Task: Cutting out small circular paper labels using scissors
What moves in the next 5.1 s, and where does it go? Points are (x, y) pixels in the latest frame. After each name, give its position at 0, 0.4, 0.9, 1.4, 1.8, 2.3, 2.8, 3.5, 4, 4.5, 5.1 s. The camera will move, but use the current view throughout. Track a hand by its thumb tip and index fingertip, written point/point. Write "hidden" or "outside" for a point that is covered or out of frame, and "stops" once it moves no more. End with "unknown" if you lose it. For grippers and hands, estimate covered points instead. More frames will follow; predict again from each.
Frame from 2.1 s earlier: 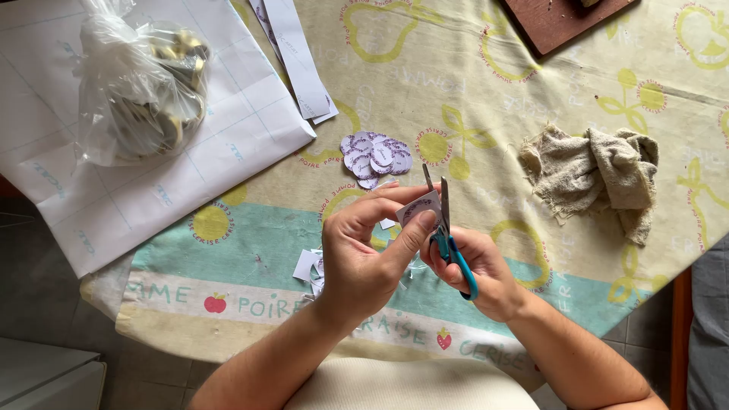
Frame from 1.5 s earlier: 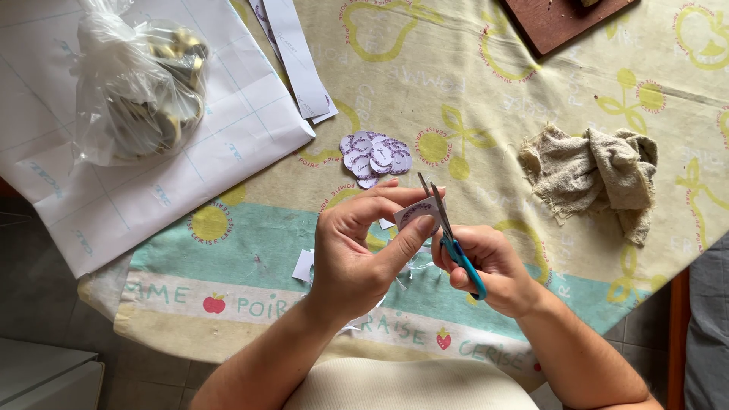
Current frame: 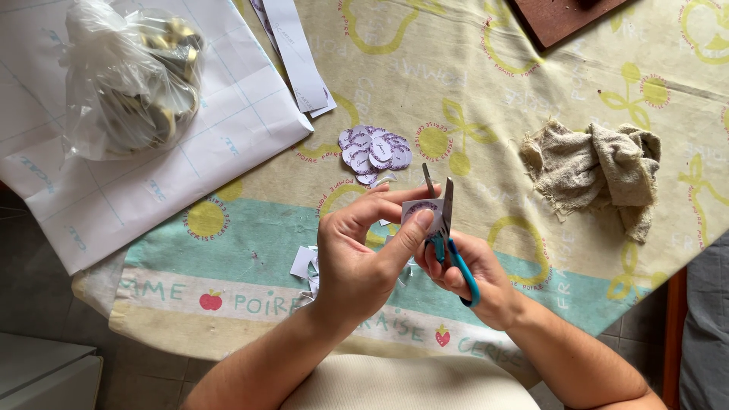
teal-handled scissors: (444, 239) (451, 251) (453, 258) (457, 258) (446, 249) (453, 244) (453, 251) stops
round paper label with purple print: (421, 215) (425, 227) (426, 235) (424, 241) (423, 221) (432, 223) (429, 226) (427, 232) stops
left hand: (430, 214)/(425, 241) (431, 228)/(414, 250) (437, 240)/(418, 258) (437, 245)/(420, 262) (430, 228)/(423, 247) (437, 230)/(433, 249) (437, 233)/(434, 251) (438, 242)/(425, 258) (435, 238)/(425, 258) (438, 234)/(432, 253) (436, 235)/(433, 253)
right hand: (451, 275)/(437, 276) (458, 290)/(445, 285) (462, 300)/(459, 293) (467, 305)/(470, 293) (448, 292)/(437, 291) (458, 286)/(442, 275) (459, 290)/(447, 284) (463, 299)/(458, 288) (463, 297)/(464, 292) (454, 295)/(452, 281) (459, 299)/(450, 289)

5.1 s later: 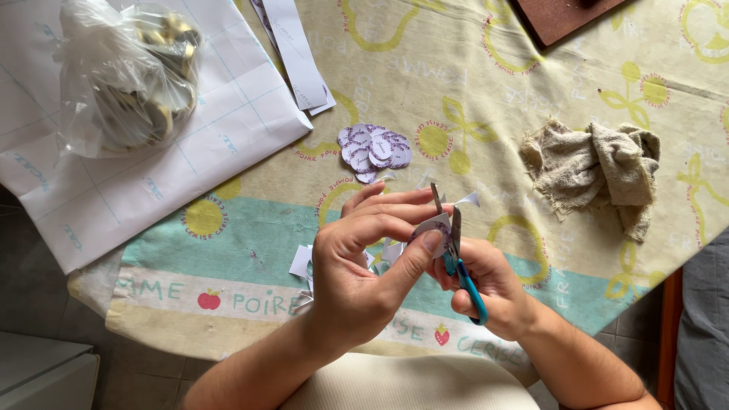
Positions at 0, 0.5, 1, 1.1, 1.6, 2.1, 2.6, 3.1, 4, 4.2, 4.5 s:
right hand: (460, 300)/(451, 289) (462, 300)/(453, 294) (456, 295)/(426, 257) (457, 295)/(428, 260) (461, 299)/(452, 286) (464, 303)/(460, 290) (456, 299)/(420, 243) (459, 303)/(450, 288) (455, 300)/(445, 283) (456, 298)/(440, 286) (458, 302)/(447, 292)

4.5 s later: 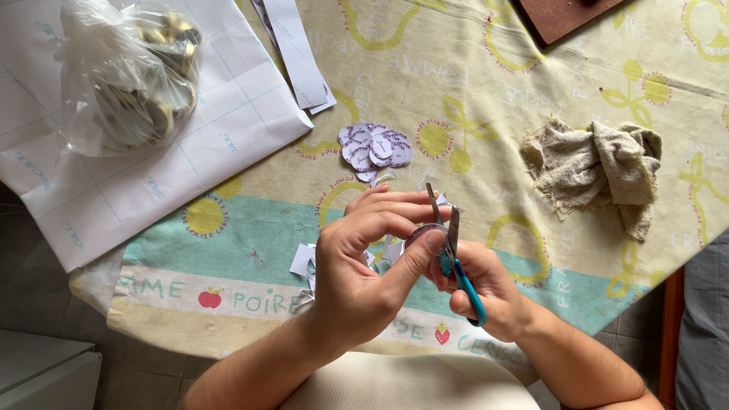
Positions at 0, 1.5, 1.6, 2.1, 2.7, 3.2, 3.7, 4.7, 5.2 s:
teal-handled scissors: (451, 256) (462, 252) (462, 252) (459, 252) (457, 251) (457, 253) (552, 244) (519, 198) (499, 209)
round paper label with purple print: (426, 235) (433, 232) (433, 232) (430, 230) (427, 230) (423, 230) (397, 197) hidden hidden
left hand: (437, 232)/(433, 254) (440, 237)/(436, 249) (441, 236)/(436, 246) (437, 233)/(431, 244) (433, 231)/(430, 239) (431, 229)/(428, 237) (406, 205)/(391, 210) (366, 269)/(370, 255) (432, 216)/(424, 215)
right hand: (459, 300)/(448, 290) (465, 295)/(453, 285) (465, 294)/(456, 285) (465, 295)/(460, 286) (463, 295)/(463, 288) (463, 297)/(463, 287) (557, 305)/(500, 281) (506, 234)/(482, 237) (475, 225)/(469, 224)

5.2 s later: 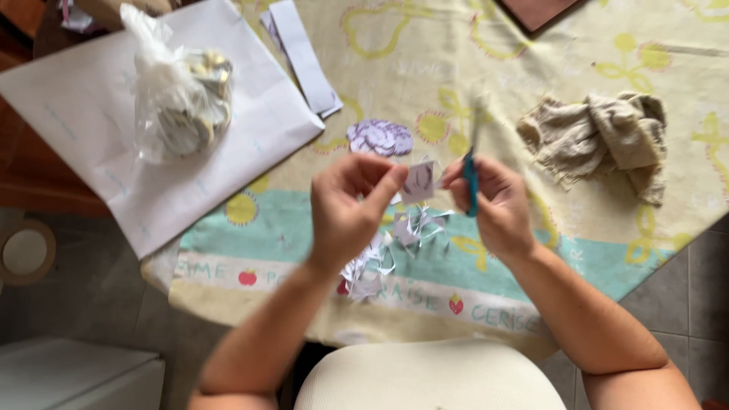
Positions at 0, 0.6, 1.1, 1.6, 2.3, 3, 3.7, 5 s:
teal-handled scissors: (472, 165) (457, 183) (430, 195) (423, 209) (423, 206) (430, 210) (430, 210) (422, 207)
square paper label with purple print: (417, 181) (433, 189) (388, 169) (395, 180) (396, 179) (399, 185) (400, 188) (395, 181)
left hand: (406, 169)/(401, 170) (428, 190)/(428, 199) (393, 185)/(392, 203) (405, 191)/(397, 224) (405, 192)/(402, 216) (410, 198)/(402, 222) (406, 203)/(393, 222) (393, 186)/(398, 206)
right hand: (451, 180)/(449, 182) (430, 199)/(443, 201) (431, 221)/(413, 224) (424, 234)/(420, 244) (425, 232)/(426, 242) (432, 238)/(425, 239) (433, 237)/(443, 242) (420, 232)/(416, 240)

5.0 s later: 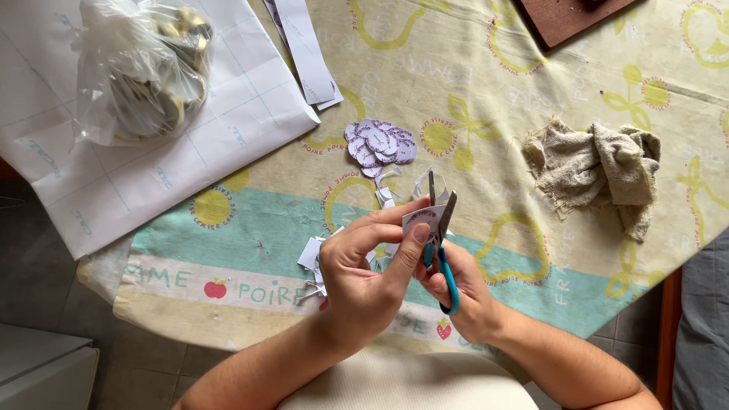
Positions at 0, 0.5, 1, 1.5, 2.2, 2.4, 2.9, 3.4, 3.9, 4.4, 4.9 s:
teal-handled scissors: (437, 243) (439, 245) (443, 252) (443, 254) (441, 254) (442, 256) (445, 257) (445, 258) (441, 252) (439, 257) (441, 263)
square paper label with purple print: (423, 222) (421, 223) (421, 231) (419, 233) (417, 240) (415, 241) (417, 243) (414, 244) (413, 236) (410, 237) (408, 241)
left hand: (421, 228)/(423, 252) (422, 230)/(418, 251) (423, 238)/(415, 256) (420, 241)/(415, 254) (428, 245)/(417, 267) (426, 246)/(409, 269) (428, 250)/(413, 268) (430, 252)/(417, 272) (422, 236)/(422, 261) (421, 239)/(422, 260) (419, 244)/(420, 261)
right hand: (438, 277)/(423, 275) (439, 281)/(434, 283) (446, 294)/(443, 291) (447, 294)/(449, 291) (442, 295)/(433, 281) (443, 297)/(438, 289) (451, 302)/(451, 291) (454, 304)/(454, 293) (444, 294)/(445, 285) (444, 296)/(434, 291) (445, 305)/(444, 297)

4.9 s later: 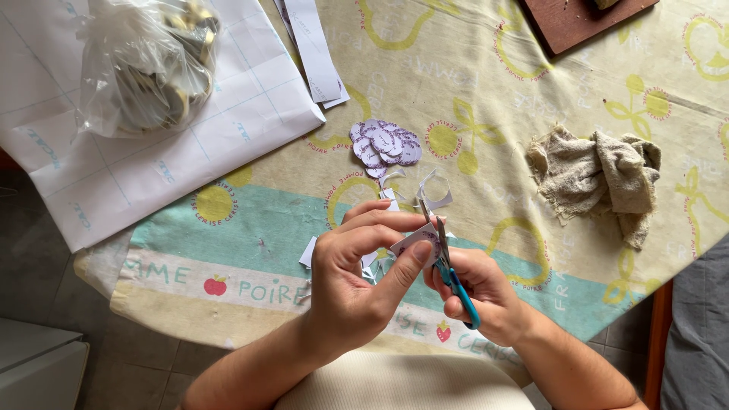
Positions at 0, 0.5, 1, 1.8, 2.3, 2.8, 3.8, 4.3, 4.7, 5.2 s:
square paper label with purple print: (416, 241) (424, 244) (420, 250) (420, 259) (431, 238) (430, 241) (420, 240) stops
left hand: (427, 245)/(428, 262) (434, 247)/(430, 275) (433, 251)/(431, 272) (437, 262)/(425, 282) (435, 245)/(422, 261) (435, 244)/(431, 264) (430, 244)/(416, 261) (435, 241)/(432, 259) (434, 245)/(424, 265) (435, 248)/(428, 266)
right hand: (450, 307)/(447, 299) (456, 306)/(437, 292) (456, 310)/(451, 301) (459, 317)/(448, 298) (449, 300)/(431, 296) (450, 298)/(447, 287) (457, 302)/(458, 291) (449, 299)/(436, 288) (453, 301)/(440, 290) (459, 303)/(455, 289)

